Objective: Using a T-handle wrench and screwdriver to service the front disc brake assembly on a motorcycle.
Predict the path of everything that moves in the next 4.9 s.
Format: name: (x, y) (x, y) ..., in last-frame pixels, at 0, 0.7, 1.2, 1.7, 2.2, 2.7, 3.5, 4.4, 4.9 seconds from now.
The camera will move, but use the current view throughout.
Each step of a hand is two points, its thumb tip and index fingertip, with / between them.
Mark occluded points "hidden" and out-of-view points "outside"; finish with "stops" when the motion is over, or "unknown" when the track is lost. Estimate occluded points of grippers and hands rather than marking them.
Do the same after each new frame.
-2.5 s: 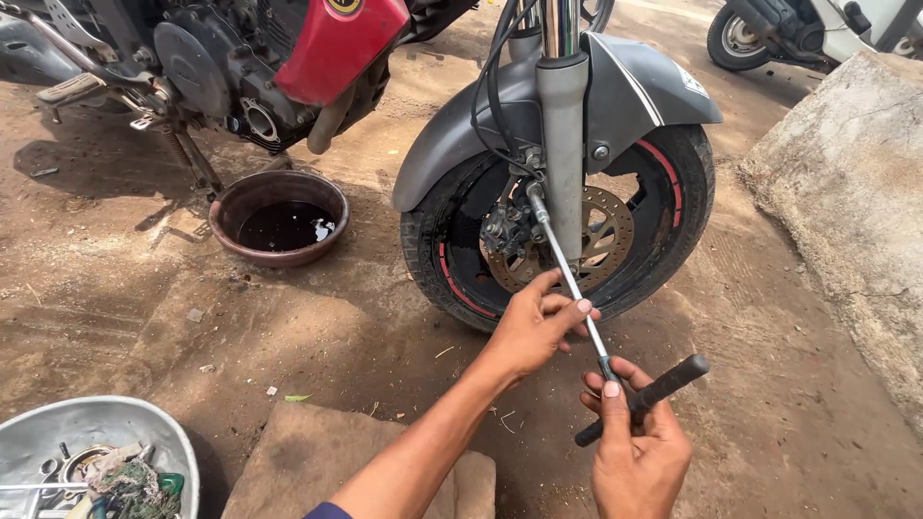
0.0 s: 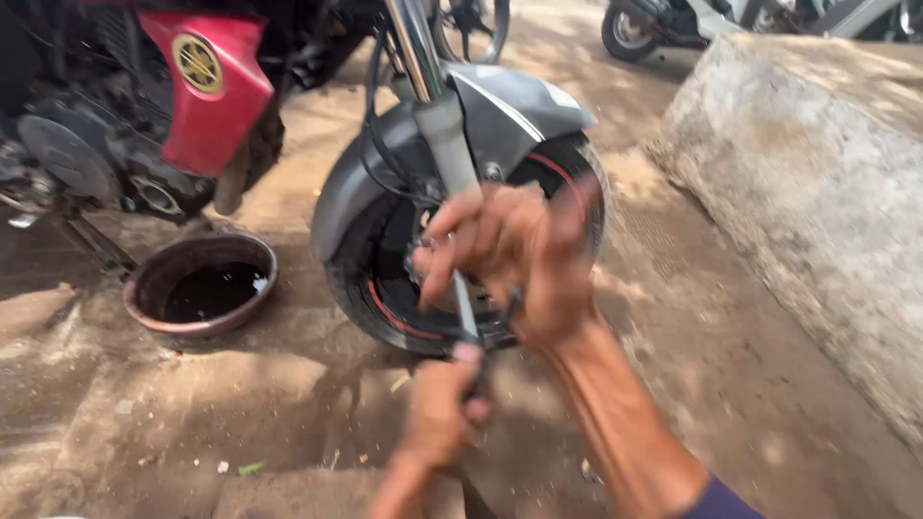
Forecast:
T-handle socket wrench: (469, 324) (471, 333) (466, 329) (486, 324) (451, 325) (462, 343) (478, 347) (473, 295) (477, 294)
left hand: (499, 353)/(486, 423) (490, 349)/(489, 414) (503, 384)/(471, 431) (496, 365)/(489, 435) (451, 352)/(475, 412) (467, 361)/(495, 394) (475, 305)/(478, 285) (469, 394)/(439, 401) (472, 402)/(466, 406)
right hand: (647, 213)/(535, 236) (588, 230)/(556, 303) (555, 234)/(547, 303) (881, 343)/(755, 367) (539, 263)/(465, 326) (516, 325)/(519, 395) (601, 353)/(579, 404) (486, 367)/(527, 385) (599, 334)/(588, 352)

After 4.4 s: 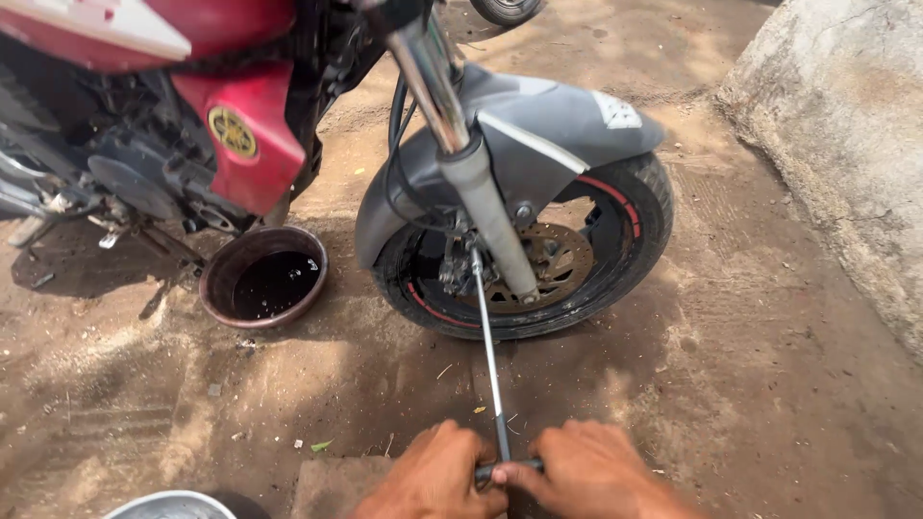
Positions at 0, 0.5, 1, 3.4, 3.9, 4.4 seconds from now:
T-handle socket wrench: (493, 382) (498, 378) (499, 389) (411, 483) (489, 415) (493, 408)
left hand: (496, 494)/(469, 498) outside/(494, 514) outside outside outside (511, 509)/outside
right hand: (510, 473)/(551, 473) (620, 426)/(608, 451) (636, 407)/(650, 434) unknown

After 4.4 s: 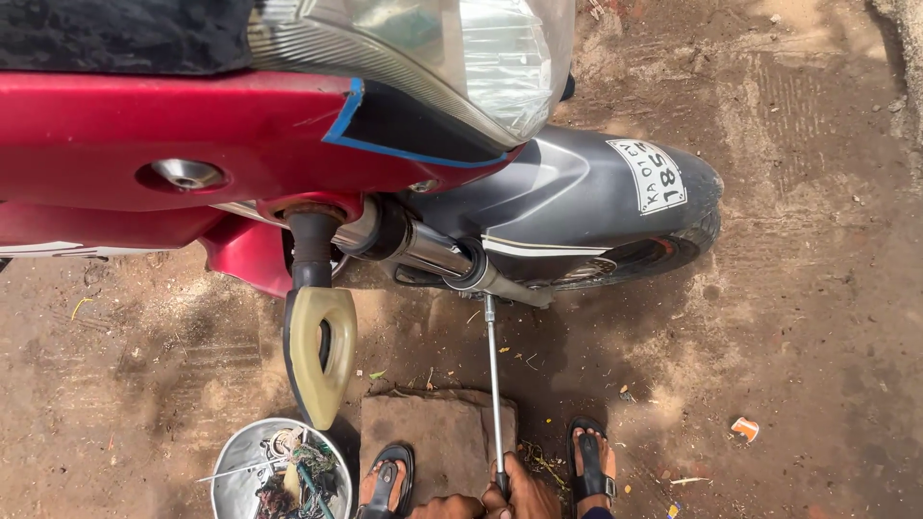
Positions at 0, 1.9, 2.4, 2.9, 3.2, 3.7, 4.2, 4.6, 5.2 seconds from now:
T-handle socket wrench: (496, 411) hidden hidden (477, 398) (476, 431) (479, 447) (479, 454) (481, 455) (496, 453)

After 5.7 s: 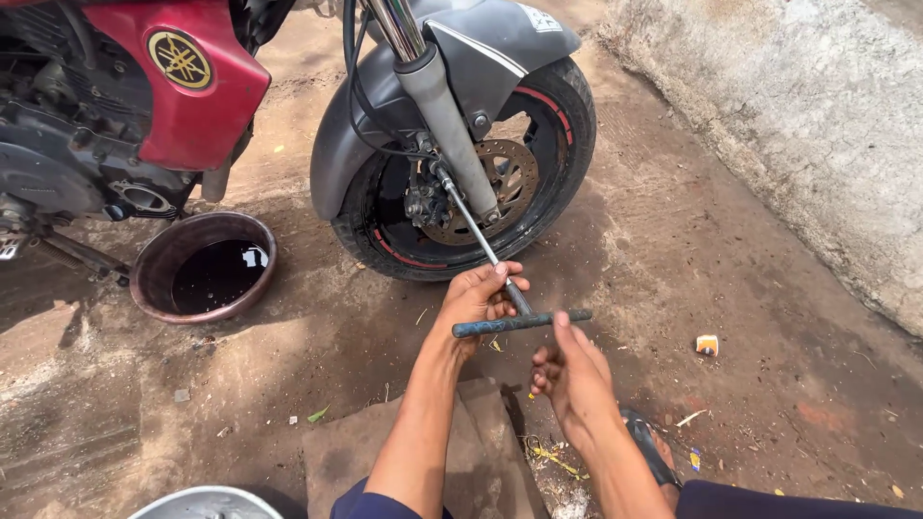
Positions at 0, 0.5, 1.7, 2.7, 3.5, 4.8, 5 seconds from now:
T-handle socket wrench: (493, 259) (494, 262) (507, 271) (502, 272) (496, 265) (501, 278) (501, 277)
left hand: (502, 266)/(518, 270) (520, 286)/(524, 279) (521, 284)/(526, 269) (513, 284)/(520, 262) (509, 280)/(512, 258) stops
right hand: (563, 325)/(570, 327) (533, 339)/(514, 294) (536, 339)/(531, 304) (504, 376)/(497, 330) (527, 349)/(521, 308) (505, 394)/(488, 334) (504, 408)/(475, 360)

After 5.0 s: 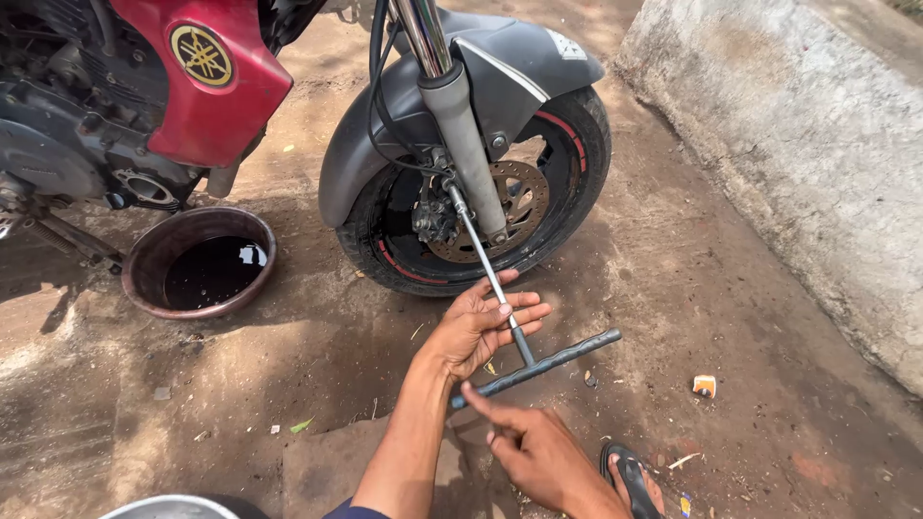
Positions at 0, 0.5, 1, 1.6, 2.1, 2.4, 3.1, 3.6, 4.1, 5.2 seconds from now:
right hand: (499, 437)/(472, 384) (549, 383)/(584, 321) (568, 369)/(589, 331) (578, 380)/(570, 357) (528, 420)/(516, 380) (581, 361)/(615, 313) (558, 384)/(590, 325) (562, 388)/(603, 334) (564, 374)/(606, 314) (579, 369)/(592, 389)

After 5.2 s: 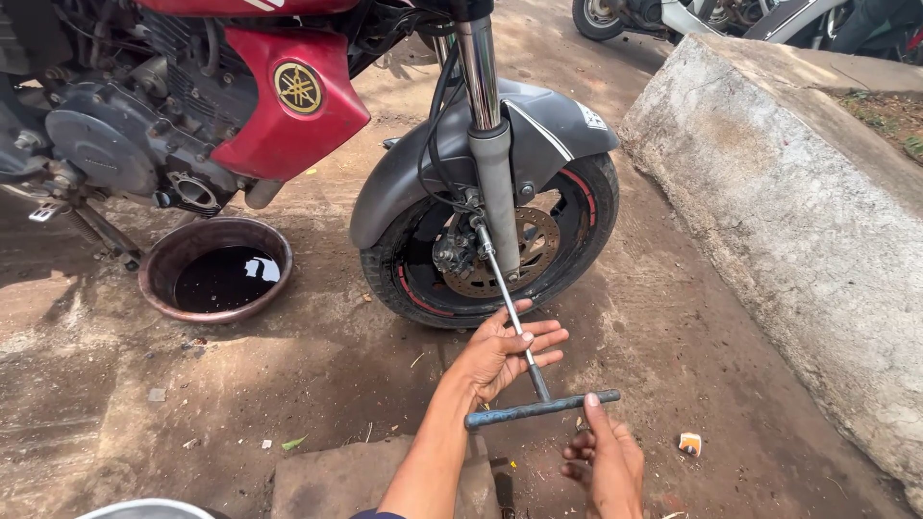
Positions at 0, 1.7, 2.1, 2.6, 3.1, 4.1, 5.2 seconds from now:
T-handle socket wrench: (521, 334) hidden (500, 446) (535, 453) stops
left hand: (528, 338)/(526, 302) (483, 233)/(469, 242) (485, 223)/(477, 235) (481, 225)/(497, 243) (483, 226)/(498, 242) (482, 287)/(488, 292) (433, 292)/(409, 275)

